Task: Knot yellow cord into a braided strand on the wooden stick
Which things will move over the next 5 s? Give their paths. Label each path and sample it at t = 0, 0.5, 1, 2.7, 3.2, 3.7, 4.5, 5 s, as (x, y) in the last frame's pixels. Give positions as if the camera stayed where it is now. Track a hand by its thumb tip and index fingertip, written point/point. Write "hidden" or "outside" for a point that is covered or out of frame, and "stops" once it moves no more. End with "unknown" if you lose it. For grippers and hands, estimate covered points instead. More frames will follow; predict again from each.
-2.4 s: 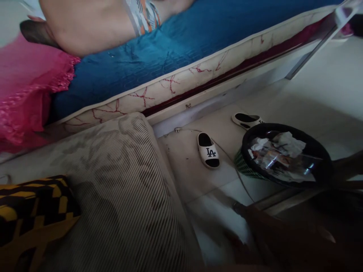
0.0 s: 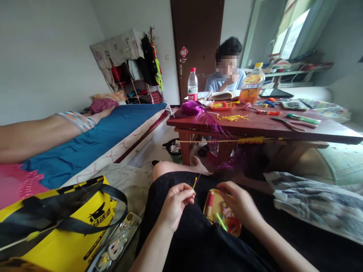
short yellow cord piece with red tip and thin thread: (195, 184) (191, 189) (214, 211) hidden hidden (217, 197) (214, 186) (213, 180)
left hand: (196, 193)/(195, 197) (191, 195)/(191, 198) (212, 217)/(211, 218) unknown
right hand: (222, 194)/(218, 193) (199, 196)/(202, 197) (231, 226)/(220, 215) unknown

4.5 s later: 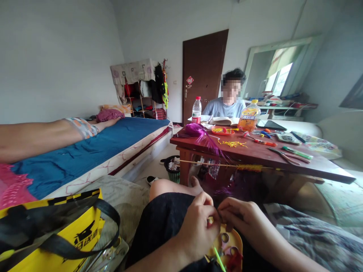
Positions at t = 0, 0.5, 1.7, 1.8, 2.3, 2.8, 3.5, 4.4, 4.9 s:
short yellow cord piece with red tip and thin thread: (217, 212) (216, 205) (226, 221) (226, 222) (225, 210) (227, 218) (226, 216) (231, 220) (230, 223)
left hand: (219, 221)/(223, 230) (225, 228)/(233, 236) (223, 225)/(228, 236) (223, 225)/(228, 236) (224, 220)/(228, 228) (232, 225)/(230, 231) (227, 220)/(231, 229) (228, 226)/(233, 234) (226, 227)/(230, 239)
right hand: (220, 213)/(220, 220) (215, 204)/(216, 211) (227, 212)/(228, 221) (226, 211)/(228, 221) (226, 208)/(223, 209) (233, 219)/(228, 227) (228, 211)/(221, 209) (232, 219)/(228, 221) (222, 211)/(225, 224)

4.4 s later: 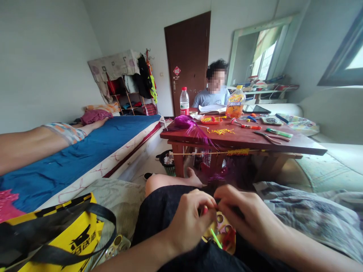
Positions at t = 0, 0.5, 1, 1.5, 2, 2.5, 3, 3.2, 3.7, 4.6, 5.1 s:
short yellow cord piece with red tip and thin thread: (217, 205) (216, 207) (213, 207) (217, 207) (215, 211) (215, 207) (216, 219) (215, 222) (212, 221) (214, 241) (212, 239)
left hand: (215, 211)/(219, 217) (214, 211)/(217, 221) (214, 211)/(213, 212) (214, 219)/(219, 223) (216, 215)/(214, 216) (215, 228)/(223, 234) (224, 228)/(219, 232) (213, 227)/(219, 239) (207, 223)/(215, 231) (208, 242)/(215, 245) (210, 237)/(211, 244)
right hand: (218, 204)/(214, 206) (209, 198)/(213, 209) (227, 226)/(212, 224) (208, 194)/(214, 207) (233, 233)/(214, 225) (208, 200)/(214, 214) (224, 225)/(217, 234) (209, 212)/(213, 225) (210, 224)/(208, 213) (213, 242)/(215, 253) (217, 244)/(212, 245)

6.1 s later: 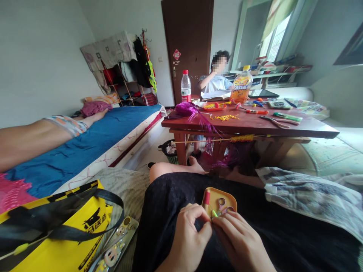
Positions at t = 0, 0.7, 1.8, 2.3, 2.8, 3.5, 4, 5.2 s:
short yellow cord piece with red tip and thin thread: (212, 220) (212, 219) (213, 216) (215, 219) (214, 220) (211, 223) (211, 219) (215, 212)
left hand: (209, 222)/(212, 230) (210, 223)/(214, 226) (214, 213)/(209, 219) (213, 220)/(206, 219) (214, 218)/(207, 221) (214, 223)/(210, 223) (211, 214)/(210, 229) (220, 216)/(224, 220)
right hand: (219, 223)/(211, 225) (219, 221)/(212, 224) (223, 223)/(213, 221) (227, 224)/(215, 220) (226, 227)/(213, 223) (218, 229)/(208, 229) (215, 226)/(211, 229) (217, 216)/(215, 220)

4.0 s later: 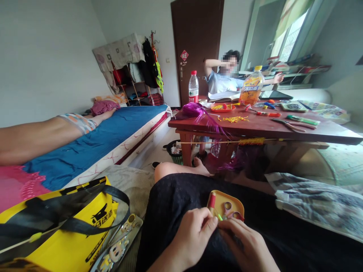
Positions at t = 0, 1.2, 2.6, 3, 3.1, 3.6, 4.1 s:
short yellow cord piece with red tip and thin thread: (218, 222) (222, 215) (218, 220) (219, 222) (226, 226) (222, 222) (224, 224)
left hand: (218, 217)/(217, 232) (228, 220)/(231, 224) (220, 215)/(216, 222) (219, 217)/(220, 228) (224, 230)/(223, 243) (222, 215)/(222, 229) (222, 219)/(222, 232)
right hand: (222, 229)/(217, 232) (225, 220)/(222, 223) (227, 227)/(219, 230) (226, 224)/(226, 234) (233, 221)/(228, 224) (230, 224)/(222, 222) (230, 226)/(227, 233)

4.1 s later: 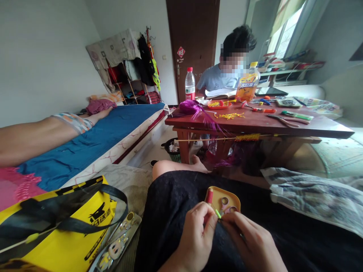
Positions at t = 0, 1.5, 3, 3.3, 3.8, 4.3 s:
left hand: (217, 214)/(218, 226) (218, 216)/(217, 230) (216, 223)/(215, 239) (215, 215)/(212, 234) (219, 217)/(213, 229) (219, 219)/(216, 237)
right hand: (225, 221)/(222, 227) (222, 223)/(220, 230) (218, 228)/(222, 237) (217, 237)/(217, 240) (224, 231)/(218, 232) (223, 231)/(218, 232)

